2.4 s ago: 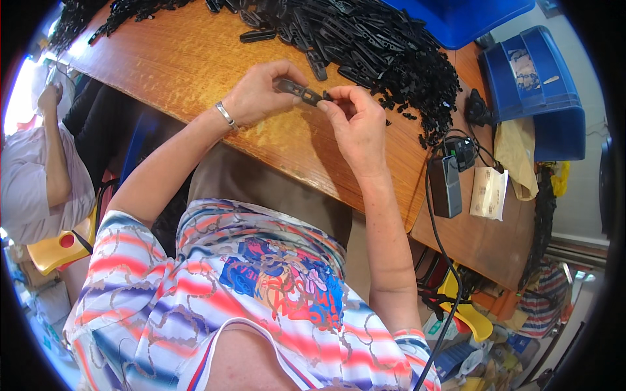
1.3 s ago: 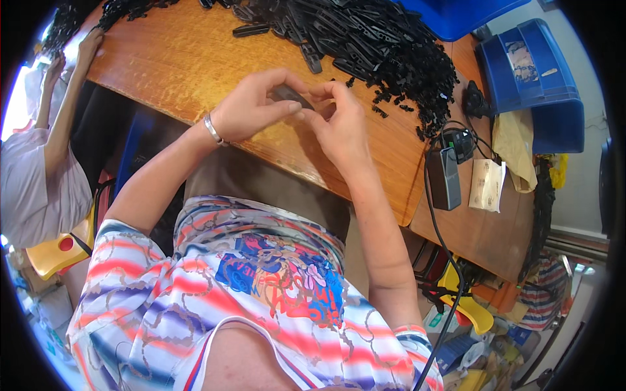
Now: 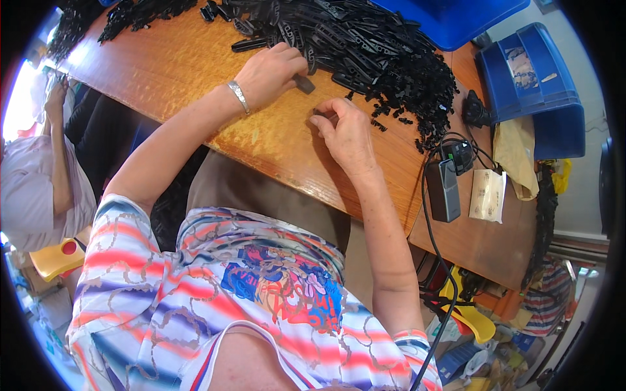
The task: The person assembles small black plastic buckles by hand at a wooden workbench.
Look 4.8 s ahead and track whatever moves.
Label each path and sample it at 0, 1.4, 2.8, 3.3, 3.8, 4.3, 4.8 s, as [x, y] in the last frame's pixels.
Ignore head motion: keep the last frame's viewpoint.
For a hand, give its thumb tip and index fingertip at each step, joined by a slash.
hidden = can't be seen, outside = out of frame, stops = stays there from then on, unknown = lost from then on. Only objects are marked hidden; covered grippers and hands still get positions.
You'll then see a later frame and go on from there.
black plastic buckle body: [302, 82] [305, 106] [289, 108] hidden hidden hidden hidden
black plastic buckle body: [249, 45] [249, 45] [249, 45] [249, 45] [250, 49] [260, 78] [281, 94]
small black plastic insert: [318, 112] [309, 94] hidden hidden hidden hidden hidden
small black plastic insert: hidden hidden hidden hidden [358, 127] [300, 119] [294, 99]
left hand: [296, 81]/[302, 73] [295, 101]/[309, 92] [296, 118]/[301, 92] [173, 142]/[178, 135] [245, 50]/[242, 45] [252, 80]/[250, 67] [284, 105]/[291, 86]
right hand: [313, 118]/[324, 112] [312, 108]/[319, 104] [294, 124]/[305, 119] [360, 129]/[367, 122] [364, 132]/[366, 127] [304, 128]/[311, 125] [300, 110]/[304, 106]

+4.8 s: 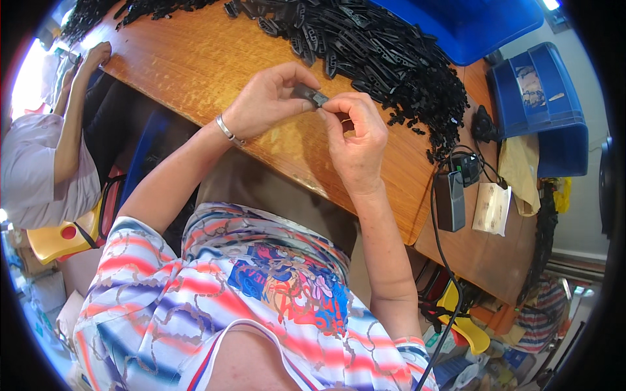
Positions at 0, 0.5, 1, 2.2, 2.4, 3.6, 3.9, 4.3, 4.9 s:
black plastic buckle body: [308, 95] [311, 99] [305, 123] hidden hidden hidden hidden hidden hidden
black plastic buckle body: [331, 65] [331, 65] [331, 65] [320, 64] [323, 78] [320, 112] [315, 101] stops
small black plastic insert: hidden hidden hidden [343, 113] [337, 104] [322, 96] [321, 100] [319, 105] [318, 110]
left hand: [308, 106]/[315, 88] [308, 112]/[316, 92] [302, 131]/[305, 119] [311, 76]/[311, 60] [308, 84]/[315, 71] [315, 109]/[329, 92] [312, 109]/[319, 85] stops
right hand: [324, 112]/[330, 108] [326, 117]/[328, 113] [305, 138]/[315, 128] [344, 122]/[351, 113] [331, 115]/[343, 108] [332, 104]/[337, 101] [327, 112]/[333, 108] [324, 116]/[328, 112] [323, 123]/[328, 117]

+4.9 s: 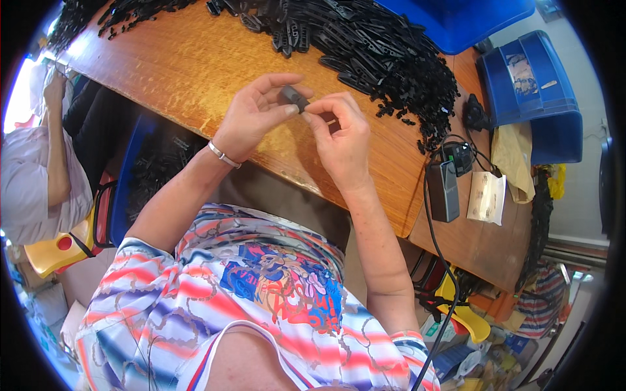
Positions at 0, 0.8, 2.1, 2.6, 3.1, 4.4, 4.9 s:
small black plastic insert: hidden hidden [347, 112] [349, 112] [345, 107] [330, 119] hidden
left hand: [294, 110]/[299, 79] [285, 95]/[285, 87] [335, 108]/[340, 98] [335, 109]/[335, 102] [333, 109]/[332, 103] [321, 124]/[327, 113] [306, 127]/[312, 115]
right hand: [307, 118]/[312, 111] [386, 117]/[384, 109] [352, 120]/[358, 114] [360, 123]/[365, 110] [351, 122]/[355, 117] [335, 127]/[338, 124] [305, 138]/[318, 130]

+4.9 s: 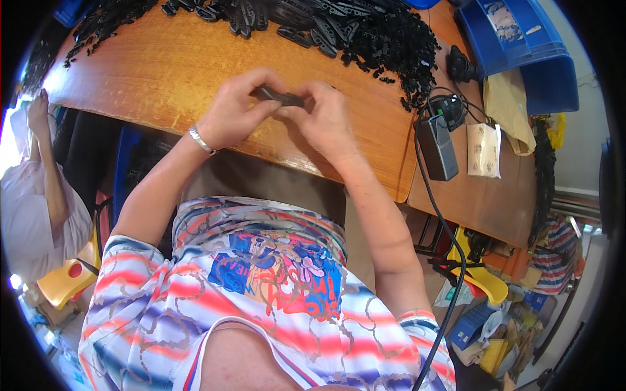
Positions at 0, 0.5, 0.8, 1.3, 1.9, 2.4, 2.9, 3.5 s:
black plastic buckle body: [281, 97] [232, 89] [228, 75] stops
black plastic buckle body: [294, 37] [294, 37] [295, 39] [303, 63] [297, 68] [296, 81] [271, 104] [263, 113]
small black plastic insert: hidden [330, 91] [319, 98] [318, 67] [309, 72] hidden hidden hidden
left hand: [276, 104]/[280, 90] [238, 81]/[244, 67] [284, 42]/[287, 28] [300, 70]/[305, 55] [301, 82]/[312, 67] [295, 95]/[300, 83] [270, 94]/[272, 86] [316, 51]/[323, 41]
right hand: [278, 116]/[291, 105] [332, 97]/[334, 89] [325, 104]/[326, 96] [325, 75]/[328, 69] [319, 80]/[318, 75] [307, 94]/[316, 84] [333, 89]/[339, 80] [354, 83]/[359, 79]

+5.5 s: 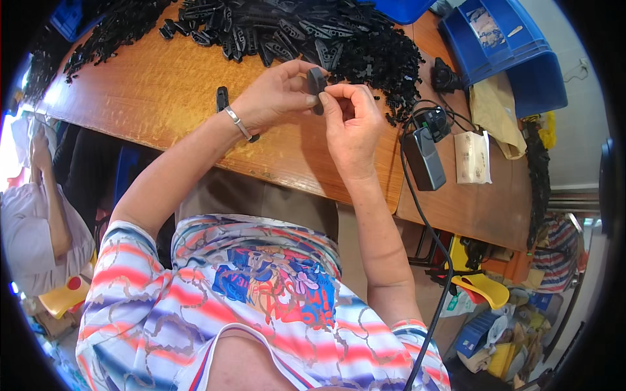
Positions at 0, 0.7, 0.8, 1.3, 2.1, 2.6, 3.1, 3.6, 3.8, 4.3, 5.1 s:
black plastic buckle body: [316, 90] [303, 101] [299, 100] [272, 149] stops
black plastic buckle body: hidden hidden hidden hidden [289, 71] [294, 77] [303, 86] [301, 84] [300, 85] [298, 95] [271, 138]
small black plastic insert: hidden hidden hidden hidden [329, 86] [333, 90] [336, 82] [316, 90] [314, 91] hidden hidden
left hand: [318, 103]/[325, 78] [302, 114]/[302, 102] [302, 113]/[301, 103] [290, 121]/[291, 106] [281, 71]/[283, 64] [287, 80]/[288, 68] [304, 93]/[304, 81] [306, 96]/[311, 81] [308, 97]/[313, 84] [304, 107]/[312, 92] [275, 110]/[282, 102]
right hand: [323, 97]/[329, 94] [287, 125]/[304, 123] [284, 127]/[300, 125] [336, 83]/[344, 80] [332, 94]/[336, 91] [338, 95]/[334, 89] [339, 90]/[340, 87] [323, 98]/[326, 95] [323, 99]/[324, 95] [317, 106]/[317, 100] [310, 106]/[312, 97]

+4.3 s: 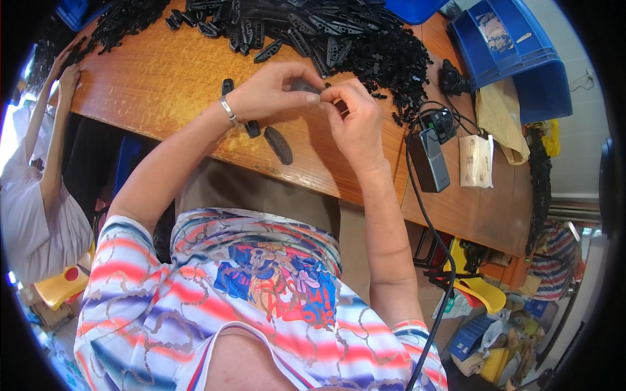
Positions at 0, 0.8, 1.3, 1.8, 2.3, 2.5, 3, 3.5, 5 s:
black plastic buckle body: [307, 90] [278, 132] [278, 132] [278, 132] [278, 132] [278, 132] [278, 132] [278, 132] hidden
black plastic buckle body: [267, 51] [267, 51] [281, 51] [310, 65] [307, 72] [311, 72] [301, 75] [307, 108] hidden
small black plastic insert: hidden [317, 88] [315, 96] [322, 68] [318, 67] [317, 71] hidden hidden hidden
left hand: [311, 103]/[320, 88] [282, 105]/[289, 96] [278, 56]/[270, 47] [303, 69]/[308, 57] [307, 81]/[314, 57] [309, 85]/[318, 57] [309, 89]/[314, 68] [271, 131]/[285, 72] [307, 75]/[315, 65]
right hand: [325, 103]/[326, 96] [318, 102]/[320, 93] [321, 101]/[322, 93] [320, 78]/[329, 74] [316, 79]/[325, 78] [314, 82]/[323, 79] [295, 91]/[317, 83] [305, 122]/[319, 113] [378, 82]/[384, 64]

